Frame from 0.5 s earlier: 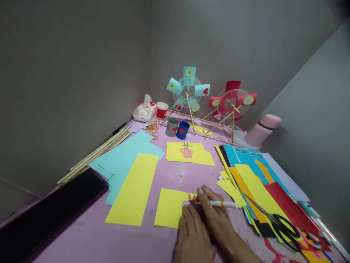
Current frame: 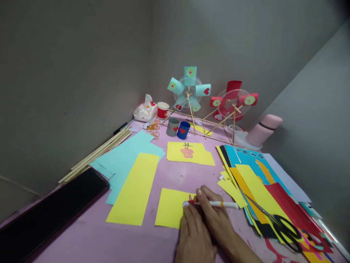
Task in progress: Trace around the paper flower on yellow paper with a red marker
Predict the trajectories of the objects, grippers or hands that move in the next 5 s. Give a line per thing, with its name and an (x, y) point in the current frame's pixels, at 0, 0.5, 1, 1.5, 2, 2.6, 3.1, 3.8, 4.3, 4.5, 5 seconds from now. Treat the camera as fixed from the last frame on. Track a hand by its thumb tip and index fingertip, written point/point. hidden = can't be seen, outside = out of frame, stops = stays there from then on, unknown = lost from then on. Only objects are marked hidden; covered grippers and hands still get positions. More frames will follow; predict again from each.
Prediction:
white-barreled red marker: (215, 204) (214, 203) (213, 202) (212, 202) (210, 202) (209, 206) (208, 206) (217, 200) (246, 233) (236, 237) (215, 234)
left hand: (216, 240)/(198, 210) (216, 239)/(199, 210) (216, 238)/(199, 210) (216, 239)/(200, 210) (218, 240)/(200, 210) (219, 239)/(203, 210) (218, 238)/(204, 209) (218, 240)/(198, 209) (202, 219)/(198, 210) (195, 210)/(190, 212) (197, 208)/(192, 205)
right hand: (196, 189)/(201, 208) (194, 190)/(201, 206) (193, 190)/(200, 208) (192, 190)/(200, 208) (190, 191)/(197, 208) (187, 196)/(200, 211) (185, 197)/(198, 212) (196, 187)/(198, 206) (225, 204)/(217, 222) (213, 214)/(206, 230) (195, 209)/(191, 222)

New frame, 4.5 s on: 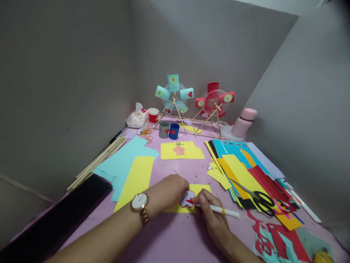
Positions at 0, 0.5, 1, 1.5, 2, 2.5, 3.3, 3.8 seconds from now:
white-barreled red marker: (217, 209) (203, 211) (200, 209) (202, 209) (204, 210) (206, 208) (205, 209) (207, 207)
right hand: (199, 195)/(196, 210) (185, 195)/(184, 206) (183, 195)/(184, 205) (184, 195)/(185, 206) (187, 195)/(187, 208) (188, 193)/(189, 208) (187, 195)/(187, 208) (189, 192)/(192, 208)

